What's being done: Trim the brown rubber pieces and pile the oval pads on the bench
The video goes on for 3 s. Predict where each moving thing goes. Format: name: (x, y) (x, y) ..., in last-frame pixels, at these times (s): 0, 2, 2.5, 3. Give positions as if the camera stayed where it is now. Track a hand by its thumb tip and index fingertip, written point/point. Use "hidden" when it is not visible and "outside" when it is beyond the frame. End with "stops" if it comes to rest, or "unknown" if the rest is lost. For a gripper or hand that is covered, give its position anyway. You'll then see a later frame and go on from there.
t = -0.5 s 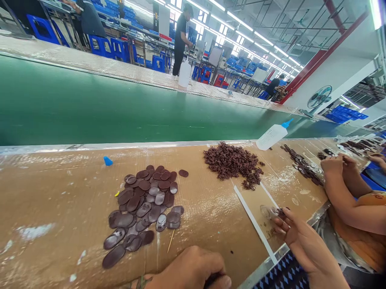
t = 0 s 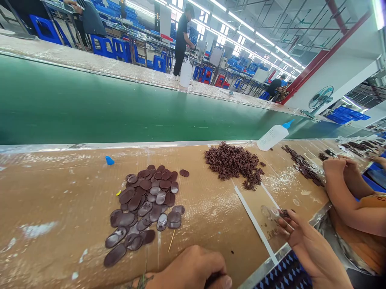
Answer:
small brown rubber figure: (283, 214) (287, 235) (303, 273) hidden
brown oval pad: (212, 279) (211, 258) (213, 267) (212, 271)
left hand: (225, 284)/outside (221, 257)/(217, 269) (224, 273)/(225, 281) (225, 274)/(225, 286)
right hand: (288, 211)/(287, 212) (286, 231)/(290, 238) (307, 266)/(291, 265) unknown

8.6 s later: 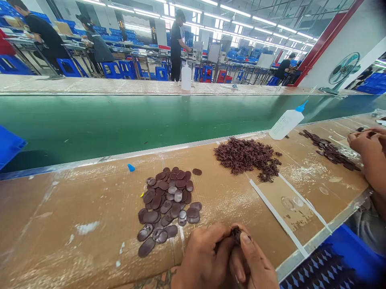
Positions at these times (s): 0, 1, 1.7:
left hand: (230, 237)/(236, 248) (238, 239)/(245, 241) (244, 235)/(242, 242)

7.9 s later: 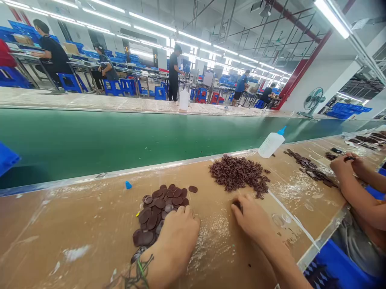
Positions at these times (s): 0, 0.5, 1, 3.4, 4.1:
small brown rubber figure: (237, 205) (229, 221) (246, 222) (292, 221) (289, 223)
left hand: (186, 227)/(193, 230) (179, 231)/(185, 233) (188, 237)/(195, 237) (232, 263)/(223, 280) (232, 265)/(227, 279)
right hand: (236, 205)/(234, 205) (231, 221)/(225, 219) (251, 218)/(241, 223) (291, 217)/(291, 220) (289, 218)/(289, 219)

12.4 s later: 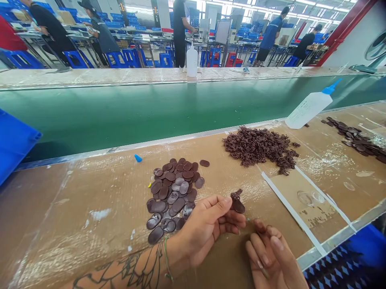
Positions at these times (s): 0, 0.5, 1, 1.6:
small brown rubber figure: (236, 195) (249, 211) (256, 235) (255, 236)
brown oval pad: (238, 206) (243, 216) (235, 241) (235, 240)
left hand: (234, 199)/(232, 214) (245, 217)/(240, 225) (252, 249)/(251, 247) (253, 250)/(255, 230)
right hand: (274, 234)/(269, 234) (274, 235)/(267, 233) (263, 243)/(260, 241) (263, 238)/(261, 229)

